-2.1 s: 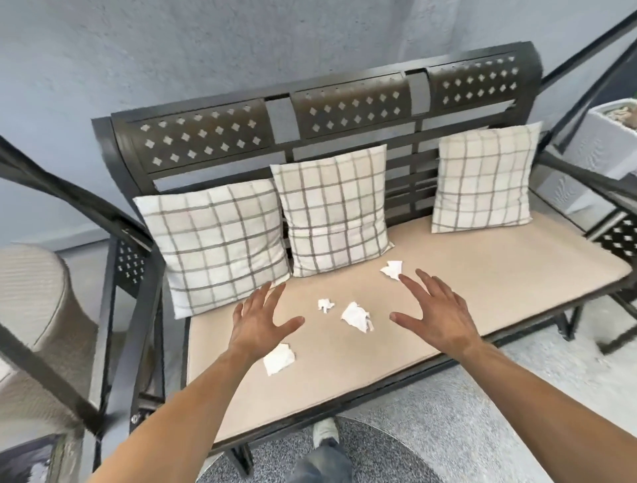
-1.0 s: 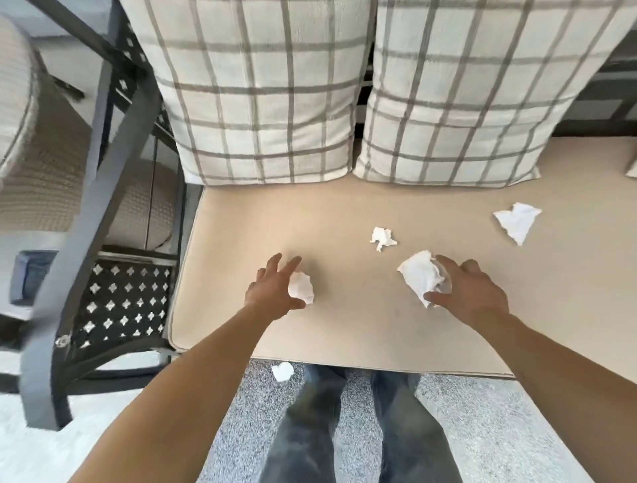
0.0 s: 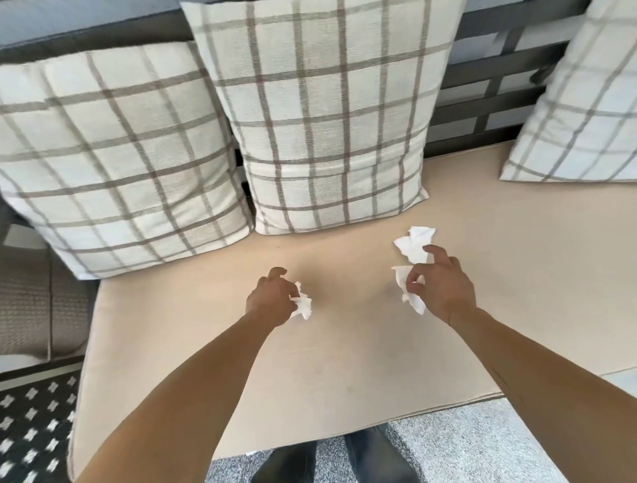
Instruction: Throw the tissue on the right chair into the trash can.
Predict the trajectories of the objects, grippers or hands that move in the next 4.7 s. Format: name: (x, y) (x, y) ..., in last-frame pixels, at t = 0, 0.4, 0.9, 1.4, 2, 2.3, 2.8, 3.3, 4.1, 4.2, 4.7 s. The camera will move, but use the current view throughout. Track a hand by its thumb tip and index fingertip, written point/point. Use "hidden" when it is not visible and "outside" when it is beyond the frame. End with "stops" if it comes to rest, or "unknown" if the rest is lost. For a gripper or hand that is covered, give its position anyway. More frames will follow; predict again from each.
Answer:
crumpled white tissue: (302, 305) (308, 303) (306, 301) (261, 292) outside outside hidden hidden hidden hidden hidden
small white tissue scrap: (293, 302) (295, 308) (297, 315) (242, 316) hidden hidden hidden hidden hidden hidden hidden
large crumpled white tissue: (409, 288) (403, 269) (413, 266) (373, 261) outside hidden hidden hidden hidden hidden hidden
left hand: (294, 303)/(299, 299) (294, 299)/(305, 300) (292, 300)/(303, 297) (242, 289)/(254, 289) outside outside unknown
right hand: (412, 288)/(410, 290) (404, 267)/(404, 270) (416, 265)/(410, 252) (385, 257)/(370, 255) (40, 416)/(6, 398) unknown

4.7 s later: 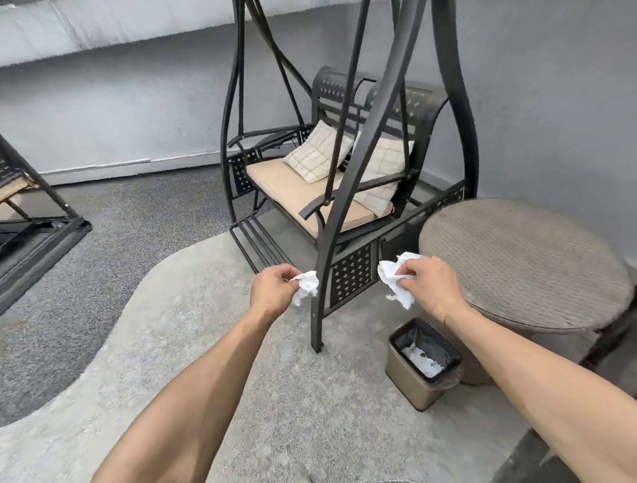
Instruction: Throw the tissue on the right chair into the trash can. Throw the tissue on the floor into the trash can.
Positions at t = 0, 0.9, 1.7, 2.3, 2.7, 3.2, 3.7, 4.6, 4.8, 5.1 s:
crumpled white tissue: (308, 284) (404, 234) (410, 317) (415, 346) (419, 330) hidden hidden hidden hidden hidden
large crumpled white tissue: (396, 278) (461, 263) (441, 343) (431, 356) (430, 341) hidden hidden hidden hidden hidden
left hand: (304, 280)/(309, 280) (397, 233)/(402, 233) (402, 310)/(408, 314) (409, 341)/(414, 341) (420, 331)/(420, 325) (441, 305)/(458, 287) (484, 351)/(548, 338) unknown
right hand: (404, 279)/(399, 276) (461, 266)/(461, 264) (442, 343)/(443, 340) (430, 357)/(432, 354) (432, 345)/(443, 340) (467, 311)/(500, 307) (506, 389)/(582, 408) unknown

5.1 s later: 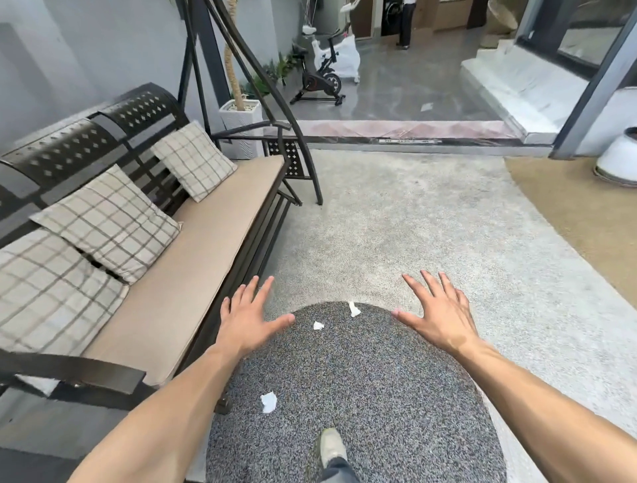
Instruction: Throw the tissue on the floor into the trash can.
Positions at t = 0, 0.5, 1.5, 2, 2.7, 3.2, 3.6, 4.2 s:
white tissue piece: (269, 402) (269, 402) (269, 402) (269, 402) (269, 402) (265, 358) (274, 324) (270, 300)
narrow white tissue scrap: (354, 310) (354, 310) (354, 310) (354, 310) (354, 310) (331, 315) (318, 329) (302, 303)
left hand: (293, 315)/(270, 274) (286, 242)/(264, 222) (282, 246)/(256, 244) (281, 322)/(259, 323) (277, 399)/(262, 400) (266, 361)/(265, 361) (273, 328)/(272, 319) (270, 303)/(267, 293)
right hand: (393, 310)/(406, 273) (357, 231)/(366, 207) (313, 223)/(308, 213) (322, 287)/(320, 279) (349, 319)/(342, 308) (329, 318)/(320, 315) (324, 325)/(310, 331) (299, 301)/(298, 301)

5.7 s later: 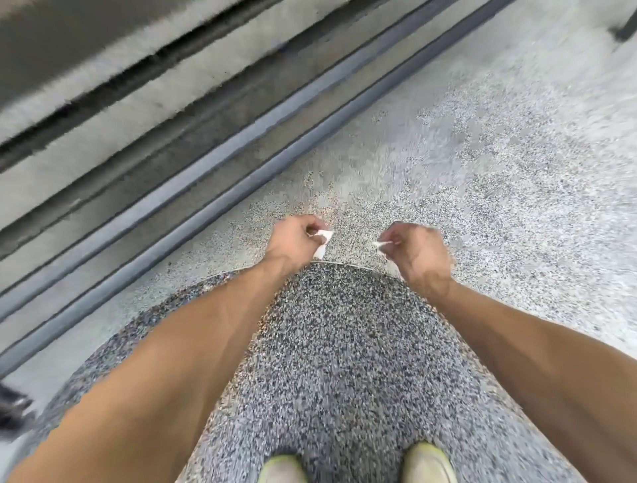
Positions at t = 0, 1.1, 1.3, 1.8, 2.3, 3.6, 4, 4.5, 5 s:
narrow white tissue scrap: (382, 245) hidden hidden hidden hidden hidden hidden hidden outside
long white tissue scrap: (320, 252) hidden hidden hidden hidden hidden hidden hidden outside

